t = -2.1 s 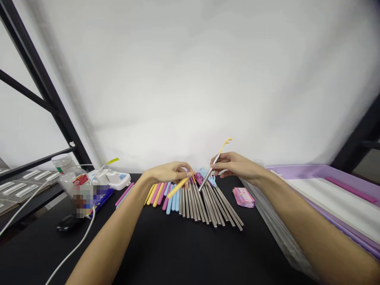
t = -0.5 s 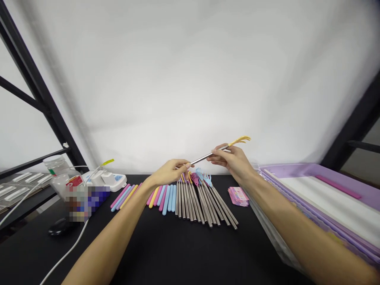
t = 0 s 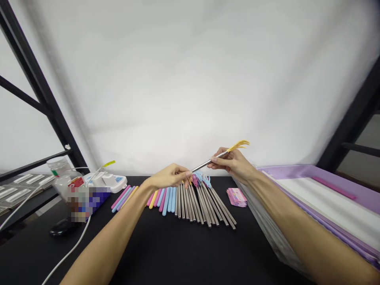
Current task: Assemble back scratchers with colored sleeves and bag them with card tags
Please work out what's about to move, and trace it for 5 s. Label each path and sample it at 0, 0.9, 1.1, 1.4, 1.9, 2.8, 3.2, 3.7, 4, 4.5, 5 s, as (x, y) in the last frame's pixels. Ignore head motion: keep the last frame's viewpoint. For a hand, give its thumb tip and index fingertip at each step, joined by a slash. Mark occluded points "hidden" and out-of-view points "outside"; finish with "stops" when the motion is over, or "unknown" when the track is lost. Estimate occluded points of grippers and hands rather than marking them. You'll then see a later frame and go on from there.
metal back scratcher with yellow claw: (220, 156) (206, 177) (203, 181) (202, 179) (200, 171) (204, 170) (205, 168) (199, 169) (198, 173) stops
yellow handle sleeve: (183, 174) (186, 178) (189, 183) (167, 180) (132, 174) (119, 171) (121, 171) (128, 173) (141, 181) (182, 175) (178, 175)
left hand: (195, 173)/(193, 184) (195, 182)/(191, 186) (197, 185)/(190, 192) (191, 183)/(186, 189) (180, 180)/(176, 179) (173, 173)/(165, 178) (172, 173)/(164, 177) (181, 172)/(175, 177) (195, 175)/(188, 182) (190, 176)/(184, 183) (189, 178)/(187, 180)
right hand: (210, 159)/(215, 160) (208, 181)/(214, 187) (204, 181)/(213, 188) (209, 179)/(213, 184) (211, 177)/(229, 179) (211, 179)/(229, 179) (207, 173)/(223, 177) (211, 171)/(222, 176) (200, 174)/(210, 179) (199, 177)/(204, 177) (205, 177)/(207, 175)

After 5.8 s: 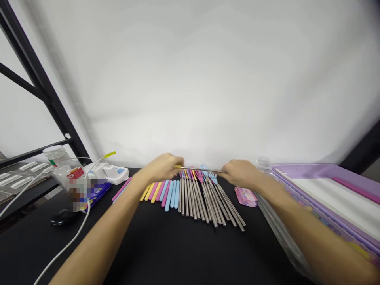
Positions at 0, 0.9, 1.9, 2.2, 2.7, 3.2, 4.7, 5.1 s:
metal back scratcher with yellow claw: (211, 170) (211, 167) (229, 162) (214, 170) (214, 173) (202, 172) (216, 174) (213, 167)
yellow handle sleeve: (176, 167) (143, 162) (177, 162) (186, 169) (190, 171) (180, 172) (168, 173) (151, 163)
left hand: (185, 171)/(185, 172) (184, 170)/(182, 170) (188, 167)/(180, 172) (195, 171)/(193, 172) (195, 175)/(194, 175) (188, 174)/(183, 174) (206, 176)/(202, 183) (188, 168)/(189, 171)
right hand: (213, 173)/(226, 180) (210, 169)/(229, 175) (221, 164)/(230, 169) (209, 174)/(214, 175) (200, 175)/(206, 178) (210, 171)/(219, 178) (222, 172)/(229, 179) (223, 168)/(240, 180)

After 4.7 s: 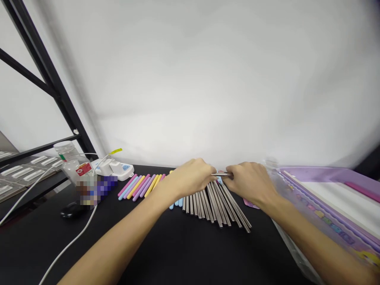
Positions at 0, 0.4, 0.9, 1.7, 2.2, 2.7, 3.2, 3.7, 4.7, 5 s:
metal back scratcher with yellow claw: (221, 174) (219, 166) (212, 160) (215, 166) (219, 170) (220, 167) (215, 168) (232, 180) (223, 166) (214, 150)
yellow handle sleeve: (173, 172) (156, 161) (134, 149) (139, 160) (158, 167) (201, 165) (195, 166) (209, 179) (198, 186) (212, 182)
clear plastic bag: hidden hidden hidden hidden hidden hidden hidden (278, 188) (270, 177) (234, 192)
left hand: (211, 176)/(207, 183) (193, 167)/(194, 170) (146, 155)/(154, 152) (194, 164)/(192, 166) (209, 171)/(204, 171) (206, 169)/(197, 168) (205, 172)/(208, 170) (220, 182)/(221, 182) (224, 173)/(222, 178) (218, 158)/(223, 162)
right hand: (227, 172)/(234, 180) (228, 168)/(245, 181) (243, 165)/(270, 183) (240, 171)/(258, 178) (237, 171)/(247, 178) (229, 169)/(236, 175) (219, 172)/(218, 174) (275, 179)/(284, 182) (260, 165)/(268, 170) (219, 168)/(212, 166)

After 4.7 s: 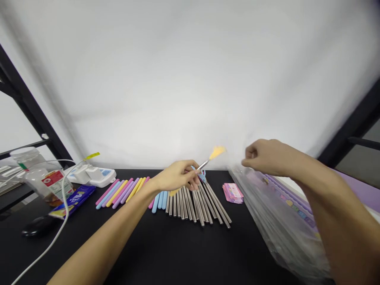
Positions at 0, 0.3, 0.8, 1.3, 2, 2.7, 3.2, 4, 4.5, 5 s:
metal back scratcher with yellow claw: (204, 165) (193, 149) (188, 145) (204, 166) (205, 173) (191, 162) (180, 162) (172, 148) stops
yellow handle sleeve: (179, 187) (192, 181) (200, 173) (227, 166) (229, 168) (209, 169) (199, 178) (189, 171) (183, 166) (185, 168)
clear plastic bag: (246, 173) (212, 190) (194, 162) (171, 153) (165, 150) (170, 155) (171, 157) (177, 158) (177, 160) (178, 162)
left hand: (204, 171)/(203, 176) (196, 157)/(202, 161) (191, 146)/(196, 151) (181, 165)/(172, 140) (181, 156)/(176, 146) (188, 158)/(186, 150) (183, 155)/(183, 153) (189, 165)/(188, 164) (187, 164)/(183, 162) (188, 165)/(185, 163)
right hand: (238, 162)/(245, 166) (198, 167)/(192, 165) (191, 168)/(192, 171) (219, 167)/(218, 171) (221, 171)/(218, 172) (204, 171)/(212, 169) (210, 196)/(193, 179) (201, 200)/(203, 183) (200, 200)/(196, 185) (205, 197)/(196, 188)

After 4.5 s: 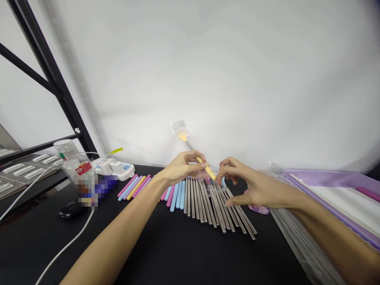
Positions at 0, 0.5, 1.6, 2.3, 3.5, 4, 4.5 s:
metal back scratcher with yellow claw: (192, 149) (194, 150) (208, 169) (218, 208) (227, 232) (226, 233) (222, 235)
yellow handle sleeve: (206, 167) (208, 169) (223, 196) (233, 257) (235, 276) (233, 276) (226, 276)
clear plastic bag: (199, 161) (200, 163) (212, 178) (223, 234) (226, 243) (225, 243) (219, 241)
pink card tag: hidden hidden hidden (256, 199) (257, 196) (249, 185) (226, 169)
left hand: (211, 166)/(206, 163) (212, 167)/(208, 164) (198, 143)/(197, 137) (214, 176)/(212, 149) (227, 196)/(230, 166) (227, 197)/(229, 165) (227, 199)/(224, 156)
right hand: (225, 205)/(219, 188) (230, 202)/(220, 192) (229, 214)/(225, 204) (238, 188)/(237, 183) (264, 207)/(256, 188) (254, 198)/(246, 179) (231, 166)/(230, 165)

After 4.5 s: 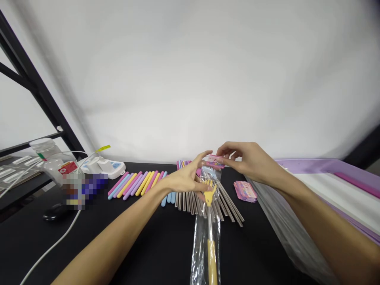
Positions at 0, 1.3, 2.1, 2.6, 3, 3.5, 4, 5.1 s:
metal back scratcher with yellow claw: (210, 226) (210, 223) (214, 192) (290, 149) (336, 196) (328, 202) hidden hidden
yellow handle sleeve: (213, 264) (210, 263) (238, 231) (337, 189) outside (374, 239) hidden hidden
clear plastic bag: (207, 232) (206, 231) (224, 215) (303, 166) (356, 215) (347, 218) hidden hidden
pink card tag: (214, 162) (212, 170) (195, 151) (257, 118) (289, 162) (285, 168) hidden hidden
left hand: (215, 191)/(213, 150) (218, 188)/(221, 173) (208, 162)/(206, 163) (251, 183)/(250, 182) (306, 200)/(310, 189) (308, 199)/(315, 187) (255, 200)/(252, 183) (272, 233)/(261, 215)
right hand: (218, 158)/(218, 158) (212, 167)/(215, 164) (210, 183)/(221, 175) (287, 156)/(291, 152) (333, 197)/(326, 182) (326, 201)/(331, 198) (283, 179)/(280, 177) (261, 180)/(263, 175)

